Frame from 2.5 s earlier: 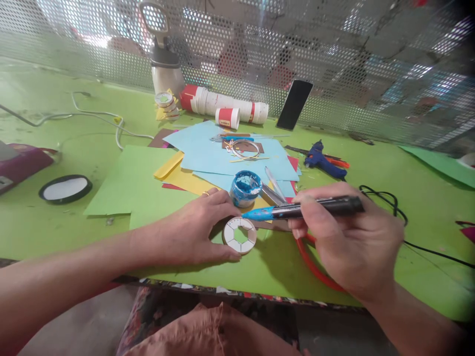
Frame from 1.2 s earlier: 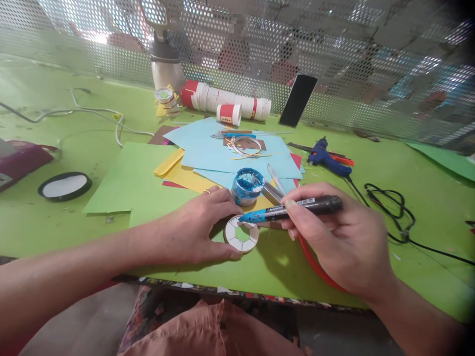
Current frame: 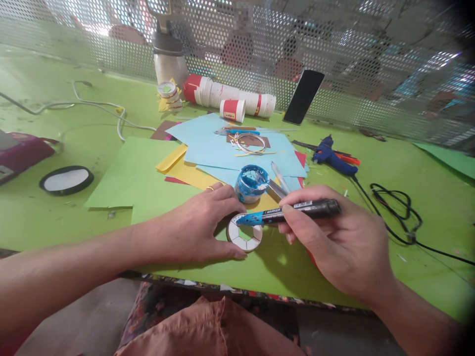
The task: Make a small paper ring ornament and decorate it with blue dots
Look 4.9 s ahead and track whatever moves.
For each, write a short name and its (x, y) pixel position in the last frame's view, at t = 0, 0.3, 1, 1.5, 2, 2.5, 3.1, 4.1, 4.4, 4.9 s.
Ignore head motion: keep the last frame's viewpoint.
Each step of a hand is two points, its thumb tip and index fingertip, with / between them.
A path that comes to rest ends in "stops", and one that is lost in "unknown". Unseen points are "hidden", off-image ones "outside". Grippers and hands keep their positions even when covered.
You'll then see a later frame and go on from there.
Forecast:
black marker with blue tip: (289, 214) (288, 214) (285, 214) (298, 211) (293, 213) (319, 158) (291, 162) (300, 205) (294, 207) (287, 208)
right hand: (280, 211)/(281, 213) (279, 211)/(281, 212) (273, 214)/(280, 215) (289, 211)/(292, 212) (286, 215)/(289, 214) (327, 143)/(320, 150) (282, 159)/(281, 165) (306, 188)/(296, 199) (296, 196)/(289, 206) (287, 200)/(282, 209)

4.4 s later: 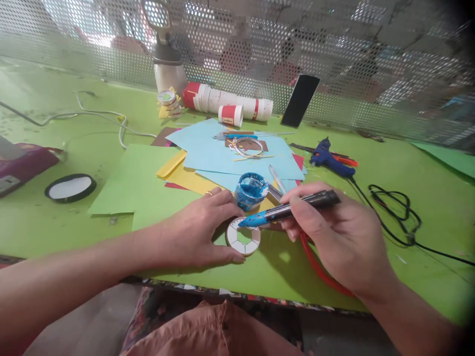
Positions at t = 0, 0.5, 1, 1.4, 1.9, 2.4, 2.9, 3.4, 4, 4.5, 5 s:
black marker with blue tip: (289, 211) (282, 212) (280, 212) (280, 211) (278, 212) (300, 208) (284, 213) (283, 213) (280, 209) (290, 209) (294, 209)
right hand: (290, 201)/(285, 210) (281, 204)/(277, 213) (279, 205)/(276, 213) (278, 205)/(275, 212) (271, 207)/(275, 214) (299, 200)/(294, 210) (276, 207)/(279, 212) (276, 209)/(278, 213) (272, 203)/(283, 218) (282, 201)/(289, 213) (286, 201)/(288, 212)

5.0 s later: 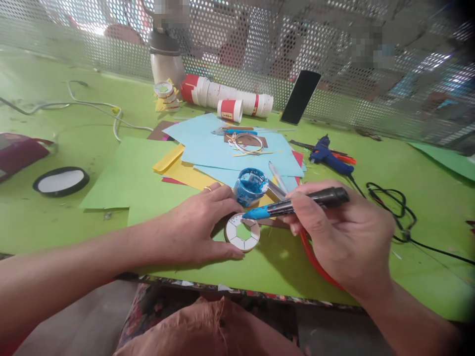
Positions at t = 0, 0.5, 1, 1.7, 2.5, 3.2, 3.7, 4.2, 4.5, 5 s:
black marker with blue tip: (295, 205) (289, 207) (287, 207) (288, 209) (322, 203) (327, 198) (298, 203) (288, 208) stops
right hand: (288, 196)/(290, 207) (281, 201)/(282, 209) (280, 200)/(282, 208) (283, 204)/(284, 210) (317, 189)/(311, 199) (339, 189)/(316, 187) (299, 193)/(288, 200) (285, 198)/(280, 204) (283, 200)/(279, 204) (281, 200)/(279, 208)

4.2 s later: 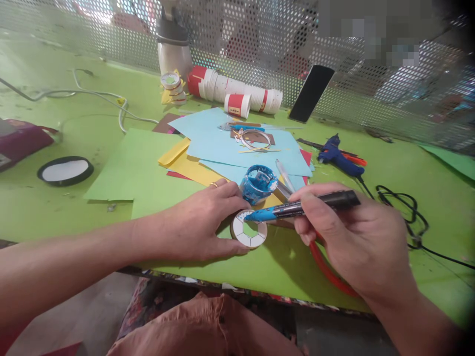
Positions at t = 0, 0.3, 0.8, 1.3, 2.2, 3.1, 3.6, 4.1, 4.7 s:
black marker with blue tip: (301, 209) (301, 209) (299, 208) (298, 210) (319, 208) (305, 211) (303, 207) (301, 204) (331, 205)
right hand: (299, 198)/(292, 204) (297, 200)/(290, 204) (294, 199)/(291, 207) (290, 203)/(291, 214) (316, 192)/(309, 208) (297, 200)/(295, 209) (293, 196)/(298, 213) (284, 190)/(294, 211) (339, 187)/(318, 201)

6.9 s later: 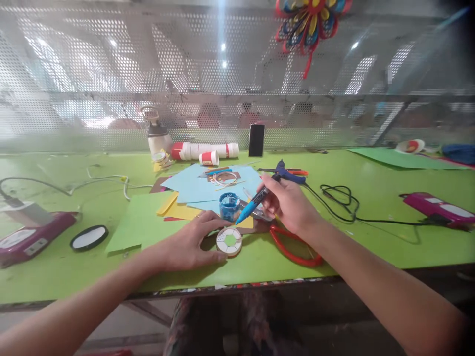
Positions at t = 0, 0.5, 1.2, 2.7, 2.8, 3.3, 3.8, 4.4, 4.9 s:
black marker with blue tip: (257, 200) (264, 184) (243, 180) (238, 190) (240, 188) (255, 178) (249, 190) (247, 182) (246, 180)
left hand: (226, 257)/(235, 228) (228, 257)/(237, 232) (229, 256)/(232, 236) (225, 254)/(233, 242) (225, 253)/(233, 240) (228, 256)/(231, 238) (231, 256)/(224, 236) (223, 251)/(230, 234) (226, 249)/(230, 236)
right hand: (261, 175)/(261, 192) (271, 164)/(266, 178) (239, 172)/(244, 179) (230, 193)/(232, 196) (233, 189)/(235, 194) (255, 168)/(253, 176) (249, 173)/(252, 188) (246, 174)/(250, 183) (243, 173)/(248, 182)

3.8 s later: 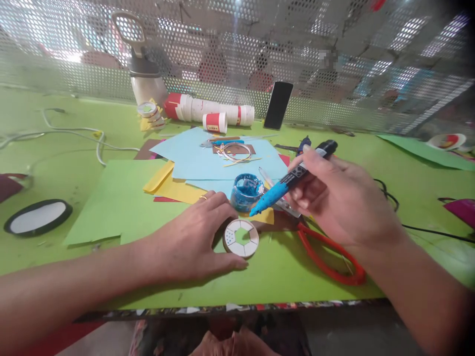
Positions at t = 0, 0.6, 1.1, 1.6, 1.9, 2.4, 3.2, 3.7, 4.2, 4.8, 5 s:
black marker with blue tip: (292, 178) (285, 164) (283, 161) (278, 165) (275, 167) (273, 168) (289, 176) (298, 162) (306, 164) (324, 174) (309, 180)
left hand: (245, 263)/(235, 231) (236, 255)/(244, 230) (239, 252)/(243, 232) (244, 227)/(226, 216) (244, 210)/(231, 170) (253, 206)/(244, 182) (255, 211)/(242, 185) (256, 211)/(244, 185) (254, 209)/(241, 182) (220, 233)/(224, 205) (233, 254)/(238, 211)
right hand: (300, 150)/(297, 176) (290, 151)/(288, 166) (282, 149)/(284, 164) (277, 154)/(279, 167) (272, 159)/(275, 174) (268, 158)/(275, 173) (280, 176)/(283, 180) (297, 160)/(296, 160) (318, 144)/(308, 157) (332, 136)/(318, 163) (321, 150)/(306, 169)

